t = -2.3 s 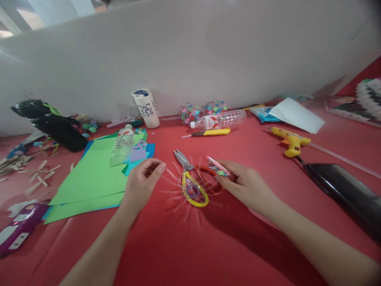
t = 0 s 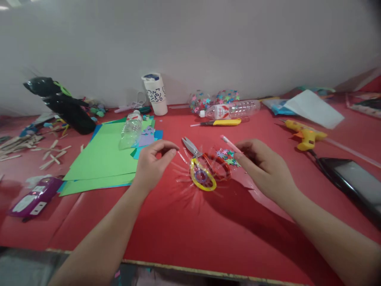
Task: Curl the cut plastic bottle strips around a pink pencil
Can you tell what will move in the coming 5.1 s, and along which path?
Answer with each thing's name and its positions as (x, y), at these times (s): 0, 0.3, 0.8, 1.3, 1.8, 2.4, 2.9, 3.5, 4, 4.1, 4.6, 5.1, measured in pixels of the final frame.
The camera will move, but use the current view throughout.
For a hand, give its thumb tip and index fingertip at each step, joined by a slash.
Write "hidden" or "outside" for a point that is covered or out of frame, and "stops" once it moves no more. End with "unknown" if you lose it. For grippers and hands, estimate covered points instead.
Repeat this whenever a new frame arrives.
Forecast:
pink pencil: (235, 147) (243, 150) (209, 176) (222, 163) (221, 159) (210, 176) (216, 183) (215, 180) (213, 190) (213, 191) (213, 198) (212, 197)
left hand: (174, 150)/(178, 152) (181, 158)/(185, 158) (186, 168)/(193, 157) (183, 164)/(186, 161) (196, 185)/(203, 192) (205, 187)/(210, 189) (204, 191)/(208, 191) (206, 193)/(210, 193) (206, 193)/(213, 195) (202, 193)/(211, 193) (202, 200)/(212, 197) (206, 199)/(212, 195)
right hand: (235, 155)/(234, 155) (232, 156)/(234, 158) (209, 179)/(209, 173) (223, 173)/(222, 163) (235, 164)/(227, 162) (226, 178)/(217, 179) (228, 185)/(219, 183) (228, 184)/(215, 182) (222, 192)/(215, 189) (223, 192)/(216, 191) (219, 200)/(215, 204) (216, 198)/(219, 201)

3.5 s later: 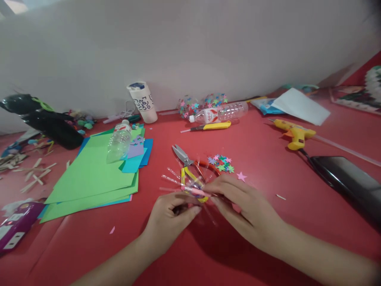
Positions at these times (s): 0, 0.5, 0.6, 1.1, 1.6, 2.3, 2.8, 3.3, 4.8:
pink pencil: (204, 194) (203, 205) (203, 205) (203, 213) (203, 211) (201, 210) (198, 208) (200, 210) (197, 198)
left hand: (197, 207)/(202, 206) (197, 208)/(204, 209) (193, 208)/(202, 207) (192, 217)/(202, 214) (197, 215)/(202, 210) (199, 211)/(201, 209) (196, 209)/(201, 206) (198, 210)/(202, 209) (200, 202)/(202, 203)
right hand: (217, 197)/(203, 196) (212, 206)/(204, 204) (213, 207)/(205, 206) (210, 216)/(206, 220) (207, 212)/(210, 216) (209, 206)/(210, 212) (210, 211)/(209, 216) (210, 210)/(211, 215) (206, 202)/(203, 206)

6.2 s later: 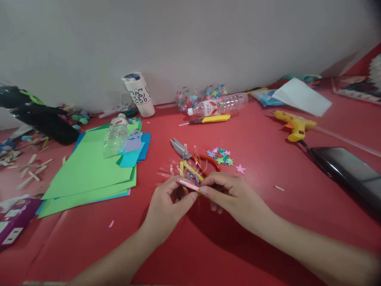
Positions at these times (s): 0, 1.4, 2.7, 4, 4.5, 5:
pink pencil: (194, 188) (195, 188) (197, 195) (197, 194) (197, 193) (198, 198)
left hand: (195, 192)/(194, 190) (195, 192)/(196, 191) (193, 194)/(197, 191) (191, 199)/(199, 191) (192, 195)/(199, 194) (195, 199)/(202, 194)
right hand: (201, 189)/(202, 196) (201, 186)/(201, 198) (202, 189)/(203, 203) (208, 193)/(201, 196) (207, 194)/(200, 195) (206, 195)/(203, 199)

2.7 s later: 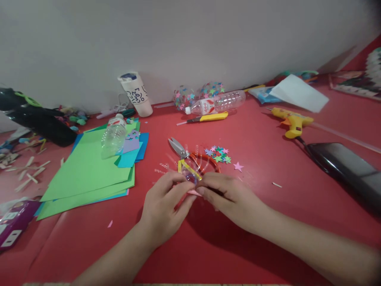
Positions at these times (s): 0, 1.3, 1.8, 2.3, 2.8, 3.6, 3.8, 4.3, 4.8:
left hand: (191, 192)/(195, 189) (189, 197)/(197, 189) (190, 194)/(197, 192) (193, 198)/(200, 193) (194, 200)/(199, 197) (193, 200)/(199, 197) (193, 200)/(199, 196) (194, 199)/(198, 195) (193, 190)/(192, 191)
right hand: (200, 188)/(201, 201) (206, 191)/(198, 195) (204, 192)/(197, 194) (203, 193)/(201, 198) (203, 193)/(204, 202) (203, 192)/(203, 200) (205, 193)/(204, 202) (204, 192)/(204, 198) (202, 183)/(200, 189)

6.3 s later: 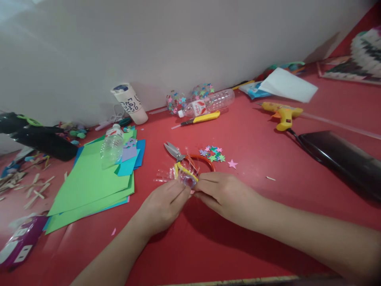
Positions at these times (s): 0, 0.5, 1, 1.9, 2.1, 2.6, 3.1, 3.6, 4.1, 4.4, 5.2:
pink pencil: (192, 191) (192, 191) (191, 190) (194, 174) (199, 164) (196, 176) (192, 195) (189, 210) (214, 171) (206, 169) (204, 177)
left hand: (186, 196)/(191, 194) (186, 197)/(190, 193) (186, 195)/(189, 193) (177, 184)/(173, 163) (170, 180)/(167, 157) (174, 181)/(173, 158) (161, 168)/(162, 156) (170, 179)/(167, 156) (174, 186)/(171, 176) (179, 186)/(181, 181) (188, 197)/(190, 191)
right hand: (196, 192)/(193, 194) (196, 192)/(193, 195) (196, 191)/(193, 194) (203, 176)/(202, 178) (204, 167)/(207, 171) (202, 180)/(205, 182) (203, 198)/(200, 197) (203, 206)/(202, 211) (216, 175)/(217, 179) (209, 171)/(211, 175) (209, 178)/(202, 178)

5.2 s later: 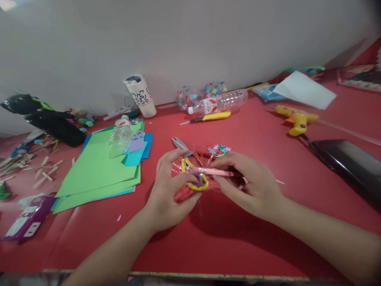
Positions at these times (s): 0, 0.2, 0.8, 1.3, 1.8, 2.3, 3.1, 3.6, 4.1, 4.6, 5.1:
pink pencil: (215, 172) (233, 184) (215, 164) (218, 149) (224, 142) (218, 213) (205, 203) (212, 203) (217, 199) (230, 187) (249, 200)
clear plastic bottle top cut into strips: (195, 176) (193, 175) (193, 175) (195, 168) (196, 162) (189, 159) (190, 161) (189, 163) (190, 163) (189, 162) (186, 161)
left hand: (196, 191)/(198, 185) (190, 185)/(197, 180) (168, 177)/(176, 164) (193, 178)/(192, 168) (192, 172)/(188, 163) (184, 169)/(182, 161) (189, 175)/(186, 162) (190, 177)/(184, 162) (191, 176)/(184, 164) (190, 176)/(182, 162) (187, 174)/(177, 159)
right hand: (220, 174)/(213, 173) (221, 175)/(214, 176) (218, 171)/(209, 169) (208, 162)/(215, 169) (216, 150)/(217, 162) (222, 192)/(203, 180) (216, 191)/(194, 178) (219, 191)/(198, 178) (220, 191)/(200, 173) (223, 184)/(207, 162) (232, 184)/(226, 171)

